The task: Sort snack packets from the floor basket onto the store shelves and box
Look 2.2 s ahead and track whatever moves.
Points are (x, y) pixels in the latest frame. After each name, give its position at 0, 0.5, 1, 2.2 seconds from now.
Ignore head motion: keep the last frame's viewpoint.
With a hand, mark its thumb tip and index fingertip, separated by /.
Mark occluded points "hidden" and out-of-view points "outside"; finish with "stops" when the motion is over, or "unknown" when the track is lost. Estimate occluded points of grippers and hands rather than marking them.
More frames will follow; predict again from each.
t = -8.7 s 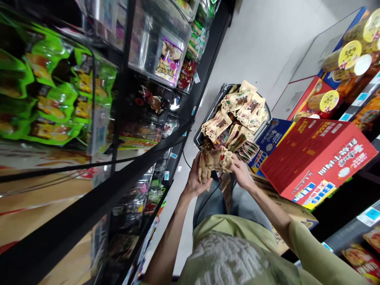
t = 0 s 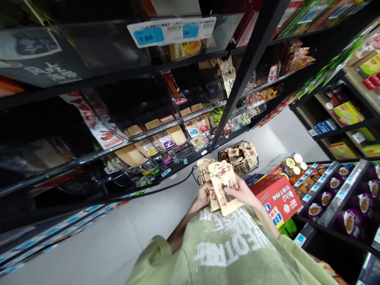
bunch of beige snack packets: (221, 185) (241, 170) (255, 165) (268, 142)
right hand: (225, 189)/(226, 177) (244, 178)/(233, 176) (260, 174)/(242, 168) (263, 154)/(274, 136)

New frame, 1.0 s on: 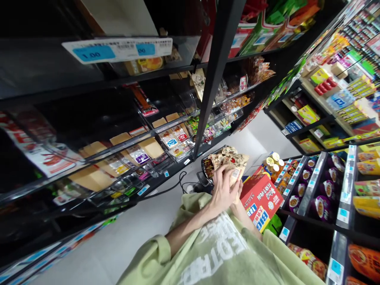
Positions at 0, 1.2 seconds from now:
bunch of beige snack packets: (234, 169) (244, 146)
right hand: (239, 177)/(223, 173) (239, 157)/(248, 139)

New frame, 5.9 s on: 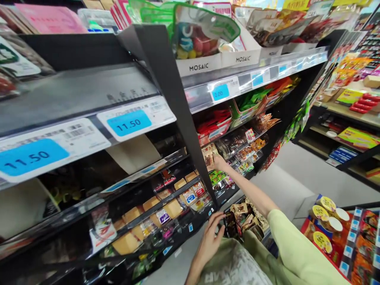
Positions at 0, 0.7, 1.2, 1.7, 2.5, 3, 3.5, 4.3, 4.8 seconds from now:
bunch of beige snack packets: (210, 156) (206, 155) (202, 155) (199, 155) hidden hidden hidden hidden hidden
bunch of beige snack packets: hidden hidden hidden hidden hidden hidden (258, 213) (259, 216) (238, 228)
left hand: (223, 225)/(226, 217) (224, 223)/(228, 214) (234, 229)/(240, 225) (231, 253)/(236, 255) (224, 271)/(228, 273) (225, 266)/(230, 267) (224, 267)/(228, 268) (227, 265)/(232, 265) (232, 238)/(229, 229)

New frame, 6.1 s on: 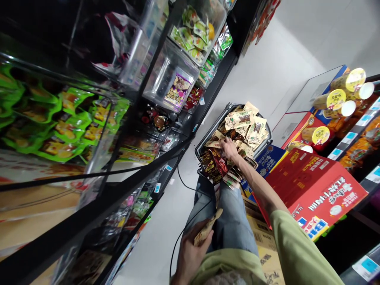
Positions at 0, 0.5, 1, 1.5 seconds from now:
beige snack packet with brown print: (216, 142) (220, 145) (224, 149) (230, 153)

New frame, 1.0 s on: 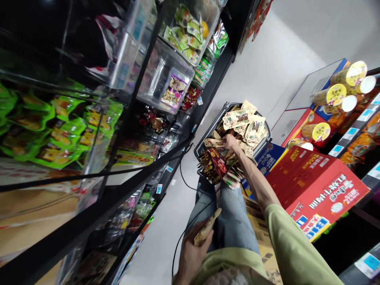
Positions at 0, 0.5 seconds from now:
beige snack packet with brown print: (224, 149) (230, 154)

